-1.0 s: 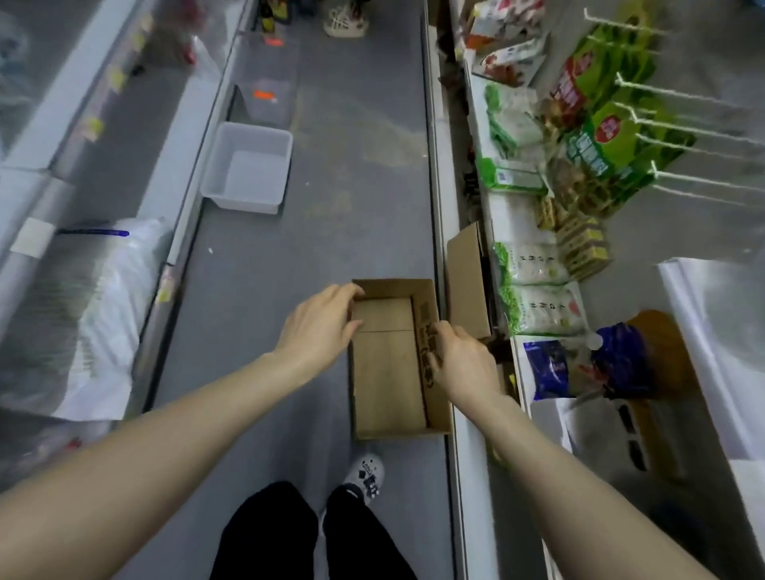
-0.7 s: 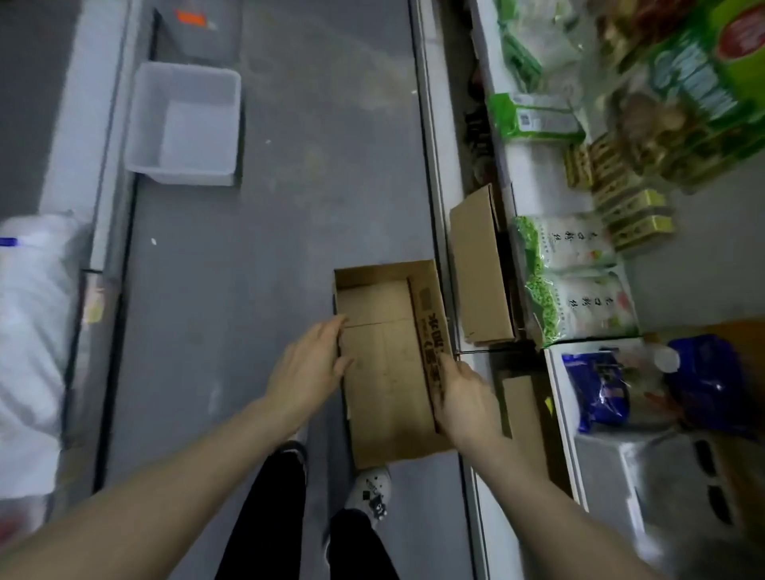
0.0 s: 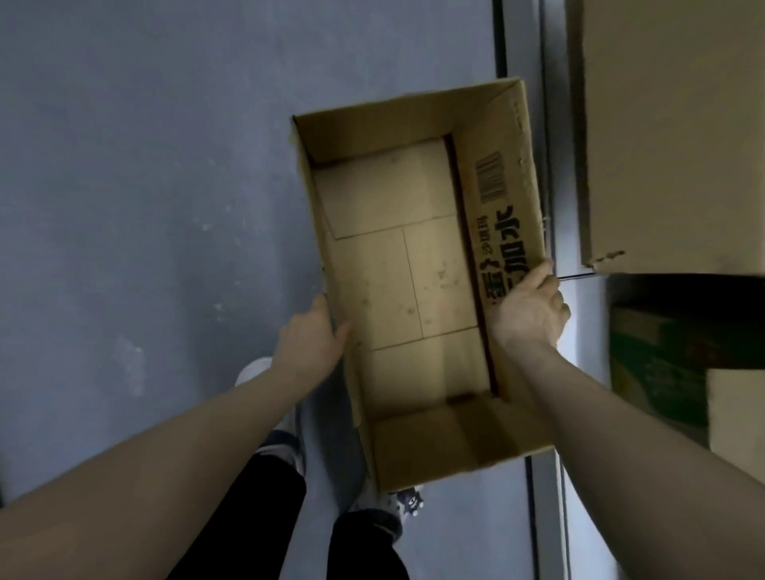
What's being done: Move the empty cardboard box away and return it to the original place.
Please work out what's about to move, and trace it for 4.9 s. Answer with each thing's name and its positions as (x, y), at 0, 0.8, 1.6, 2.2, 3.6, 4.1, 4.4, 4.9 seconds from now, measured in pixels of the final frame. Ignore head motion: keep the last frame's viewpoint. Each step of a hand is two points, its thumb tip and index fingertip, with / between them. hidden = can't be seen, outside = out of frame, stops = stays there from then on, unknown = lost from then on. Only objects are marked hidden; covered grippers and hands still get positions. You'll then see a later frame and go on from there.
empty open cardboard box: (418, 287) (378, 310) hidden hidden hidden hidden hidden hidden
left hand: (349, 321)/(330, 308) (201, 314)/(205, 306) unknown
right hand: (503, 302)/(556, 262) (519, 303)/(532, 297) unknown

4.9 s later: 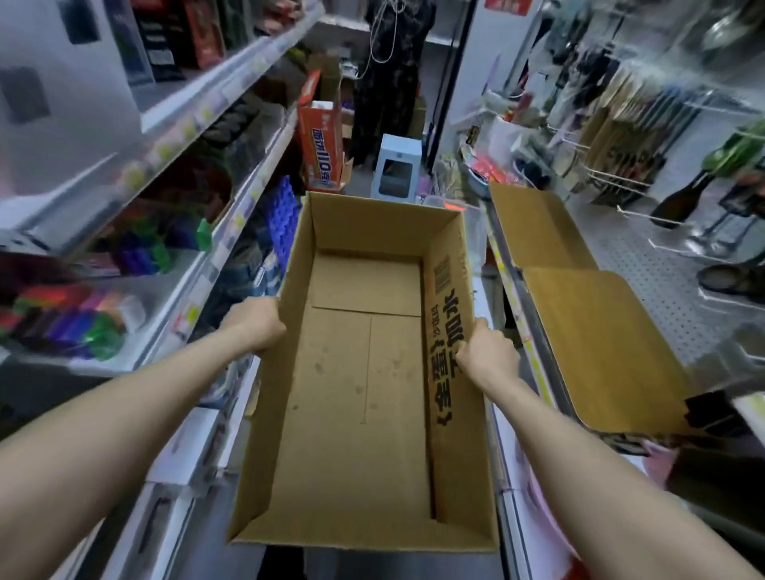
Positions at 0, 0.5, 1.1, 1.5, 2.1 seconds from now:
empty open cardboard box: (373, 368) (404, 221) (463, 174) (465, 182) (462, 185)
left hand: (275, 323)/(279, 320) (349, 178)/(351, 179) (428, 140)/(427, 142) (432, 153)/(433, 156) (429, 163)/(431, 164)
right hand: (468, 343)/(478, 334) (476, 216)/(489, 210) (514, 172)/(524, 170) (516, 186)/(524, 185) (503, 178)/(518, 165)

